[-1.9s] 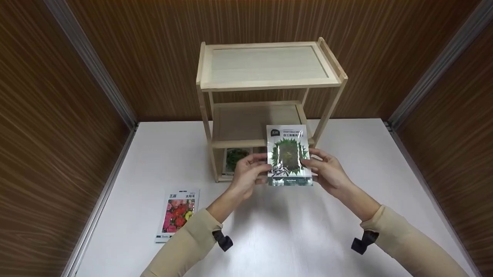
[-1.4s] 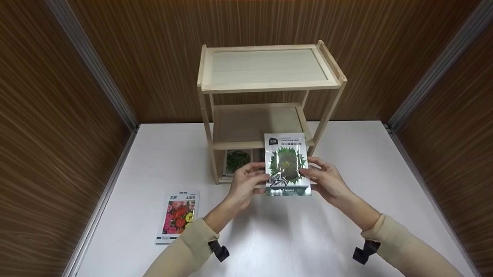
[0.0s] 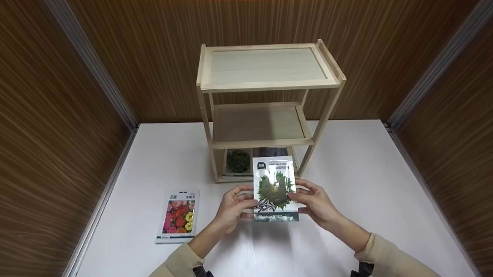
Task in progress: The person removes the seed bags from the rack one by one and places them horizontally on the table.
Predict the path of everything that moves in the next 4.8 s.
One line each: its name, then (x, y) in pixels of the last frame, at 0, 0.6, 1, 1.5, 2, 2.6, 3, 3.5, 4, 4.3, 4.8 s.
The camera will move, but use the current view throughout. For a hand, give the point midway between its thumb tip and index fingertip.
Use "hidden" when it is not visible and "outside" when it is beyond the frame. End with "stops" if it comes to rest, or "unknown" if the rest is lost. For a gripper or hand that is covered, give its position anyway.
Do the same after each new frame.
sunflower seed bag: (275, 189) (262, 198) (250, 202) (237, 205) (226, 208) (220, 211) (218, 211) stops
left hand: (261, 194) (250, 203) (238, 206) (225, 209) (215, 211) (208, 212) (207, 213) (207, 214) (207, 214) (207, 215) (206, 218)
right hand: (292, 188) (280, 197) (269, 201) (256, 204) (245, 206) (239, 208) (238, 208) (238, 209) stops

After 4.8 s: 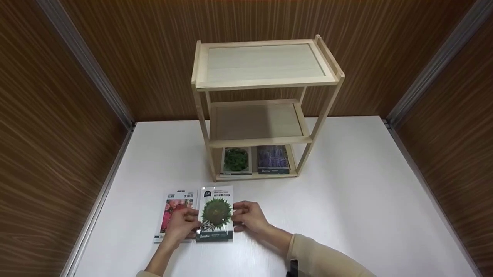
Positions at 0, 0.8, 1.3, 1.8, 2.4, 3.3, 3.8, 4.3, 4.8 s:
left hand: (204, 217) (204, 218) (205, 210) (214, 197) (222, 181) (228, 176) stops
right hand: (236, 211) (238, 210) (243, 209) (250, 195) (254, 182) (252, 176) (252, 177) (255, 179) (258, 183)

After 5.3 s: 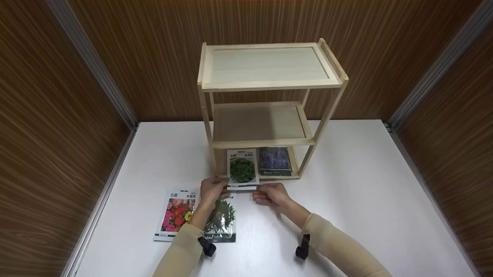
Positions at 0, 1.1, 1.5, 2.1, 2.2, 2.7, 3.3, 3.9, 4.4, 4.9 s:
green mint seed bag: (243, 169) (243, 174) (244, 178) (244, 181) (244, 181) (245, 185) (249, 189) (257, 194) (262, 200) (263, 205)
left hand: (232, 178) (234, 184) (235, 188) (234, 191) (233, 190) (236, 185) (242, 188) (249, 193) (253, 198) (254, 203)
right hand: (261, 187) (261, 182) (262, 183) (259, 180) (259, 180) (261, 183) (265, 188) (274, 192) (279, 198) (280, 204)

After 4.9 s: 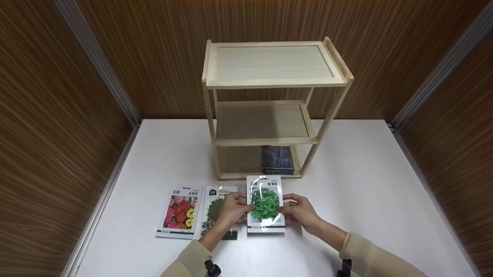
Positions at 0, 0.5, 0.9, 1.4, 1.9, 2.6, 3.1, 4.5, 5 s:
green mint seed bag: (265, 204) (264, 207) (262, 208) (260, 209) stops
left hand: (256, 201) (255, 204) (252, 204) (250, 206) (248, 206) (249, 207) (248, 206) (257, 185) (260, 180)
right hand: (282, 202) (282, 206) (280, 207) (278, 207) (277, 209) (278, 209) (279, 209) (292, 187) (290, 179)

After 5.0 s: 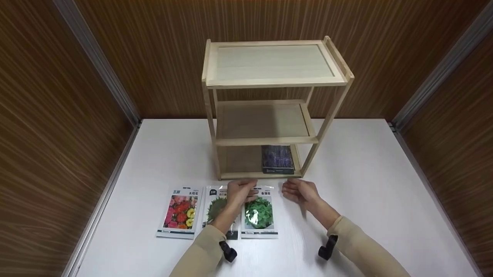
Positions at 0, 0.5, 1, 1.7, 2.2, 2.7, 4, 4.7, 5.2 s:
purple lavender seed bag: (277, 157) (277, 157) (277, 157) (277, 157) (277, 157) (277, 157) (282, 167) (283, 176) (282, 177)
left hand: (260, 179) (264, 178) (266, 178) (267, 177) (267, 177) (267, 177) (270, 177) (273, 177) (273, 179)
right hand: (291, 179) (290, 176) (291, 175) (291, 175) (293, 173) (293, 174) (298, 184) (301, 191) (302, 190)

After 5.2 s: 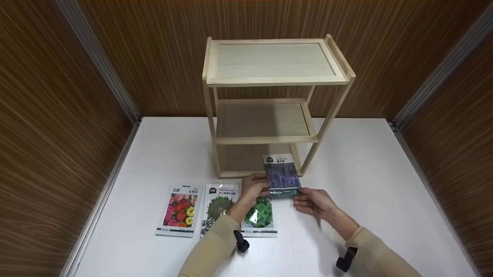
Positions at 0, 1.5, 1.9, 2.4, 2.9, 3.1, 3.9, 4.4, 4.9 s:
purple lavender seed bag: (282, 176) (283, 185) (284, 186) (286, 188) (288, 190) (290, 192) (293, 198) (297, 201) (301, 202)
left hand: (273, 178) (273, 188) (274, 189) (275, 191) (278, 193) (280, 195) (284, 202) (286, 204) (290, 205)
right hand: (302, 189) (300, 177) (301, 178) (303, 180) (305, 183) (308, 185) (311, 191) (314, 194) (318, 195)

